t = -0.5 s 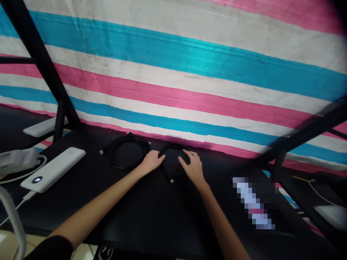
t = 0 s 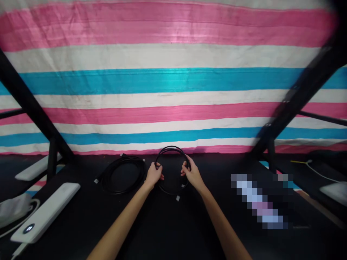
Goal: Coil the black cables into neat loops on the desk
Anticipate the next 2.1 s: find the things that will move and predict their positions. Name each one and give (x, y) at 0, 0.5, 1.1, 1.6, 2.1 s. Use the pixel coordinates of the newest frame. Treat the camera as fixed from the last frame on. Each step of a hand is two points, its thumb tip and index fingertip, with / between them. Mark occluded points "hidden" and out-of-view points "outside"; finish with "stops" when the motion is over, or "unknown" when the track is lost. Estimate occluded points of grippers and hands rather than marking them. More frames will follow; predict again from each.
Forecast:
coiled black cable: (172, 170) (170, 181) hidden hidden outside
left hand: (164, 164)/(160, 165) (150, 167)/(144, 182) outside unknown

